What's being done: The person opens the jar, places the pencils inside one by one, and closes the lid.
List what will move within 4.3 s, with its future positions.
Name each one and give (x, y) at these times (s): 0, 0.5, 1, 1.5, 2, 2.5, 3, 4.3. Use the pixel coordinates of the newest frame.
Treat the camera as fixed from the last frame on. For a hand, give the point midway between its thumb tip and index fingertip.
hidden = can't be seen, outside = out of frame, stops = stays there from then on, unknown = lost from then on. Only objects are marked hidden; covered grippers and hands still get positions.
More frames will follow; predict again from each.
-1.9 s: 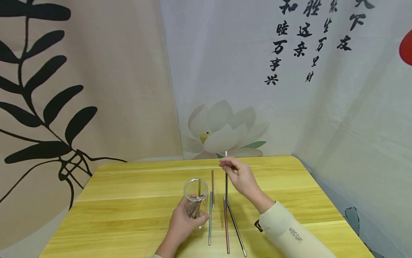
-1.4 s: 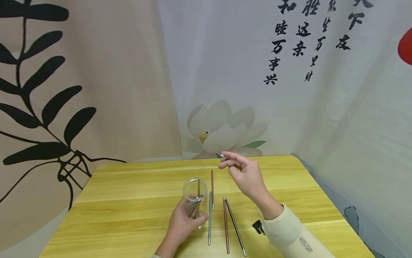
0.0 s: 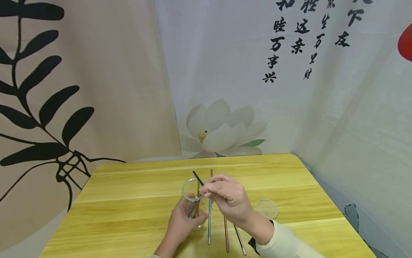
black pencil: (201, 182) (200, 181) (194, 181) (185, 185) (182, 198) (182, 172) hidden hidden
right hand: (200, 193) (197, 194) (193, 199) (193, 200) (182, 209) (169, 186) (168, 178) (158, 191)

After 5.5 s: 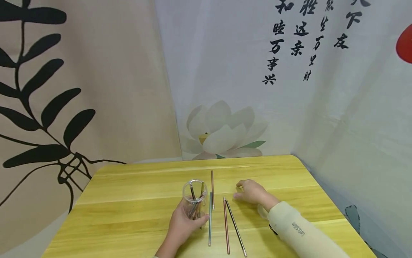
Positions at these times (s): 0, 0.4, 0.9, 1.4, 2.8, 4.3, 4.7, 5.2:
black pencil: (236, 229) (236, 229) (235, 230) hidden (215, 168) (222, 156) (222, 156) hidden
red striped pencil: (226, 226) (226, 226) (213, 229) stops
right hand: (231, 190) (221, 199) (217, 205) unknown

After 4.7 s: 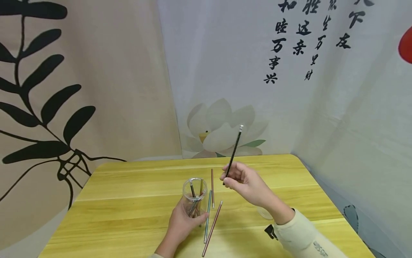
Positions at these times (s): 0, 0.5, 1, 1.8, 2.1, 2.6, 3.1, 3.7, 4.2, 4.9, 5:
black pencil: (233, 155) (217, 170) (216, 171) (222, 172) (231, 153) (214, 153) (203, 160) (201, 156) (220, 173) hidden hidden
right hand: (220, 176) (208, 187) (206, 190) (213, 186) (217, 168) (201, 171) (195, 176) (209, 165) (225, 163) (201, 174) (198, 174)

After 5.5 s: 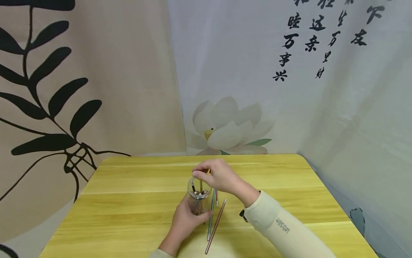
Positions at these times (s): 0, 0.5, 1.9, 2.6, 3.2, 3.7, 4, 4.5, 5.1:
black pencil: (196, 194) (197, 193) (224, 182) (206, 155) (201, 192) (201, 192) (201, 192) (201, 192) hidden
red striped pencil: (216, 226) (216, 226) (216, 226) (216, 226) (216, 226) (218, 234) (220, 229) (240, 177) (208, 166)
red striped pencil: (217, 195) (217, 195) (217, 195) (217, 195) (217, 195) (217, 195) (223, 188) (218, 169) (218, 169)
right hand: (190, 174) (186, 180) (240, 172) (197, 178) (216, 185) (222, 217) (226, 220) (233, 187) (197, 183)

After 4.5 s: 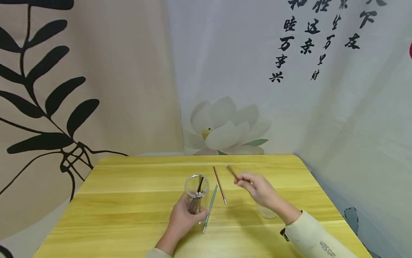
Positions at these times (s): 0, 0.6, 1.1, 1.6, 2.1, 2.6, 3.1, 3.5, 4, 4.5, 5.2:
red striped pencil: (236, 176) (205, 166) (203, 181) (199, 190) (199, 191) stops
teal striped pencil: (210, 209) (210, 209) (210, 209) (210, 209) (210, 209) (210, 209) (210, 209) (210, 209) (210, 209) (210, 210) (229, 209)
right hand: (230, 186) (194, 182) (194, 181) (194, 181) (193, 183) (195, 182) (201, 172) (199, 178) (197, 186) (193, 188) (215, 188)

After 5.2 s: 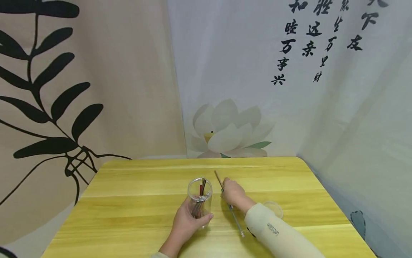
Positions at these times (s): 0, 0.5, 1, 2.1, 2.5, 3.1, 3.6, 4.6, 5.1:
red striped pencil: (221, 184) (222, 190) (230, 170) (234, 182) (235, 183) (225, 186) (216, 201) (209, 189) (203, 198)
teal striped pencil: (232, 212) (242, 212) (243, 213) (243, 213) (243, 213) (243, 213) hidden hidden hidden
right hand: (218, 191) (223, 198) (230, 177) (231, 176) (236, 169) (223, 174) (210, 191) (207, 173) (194, 186)

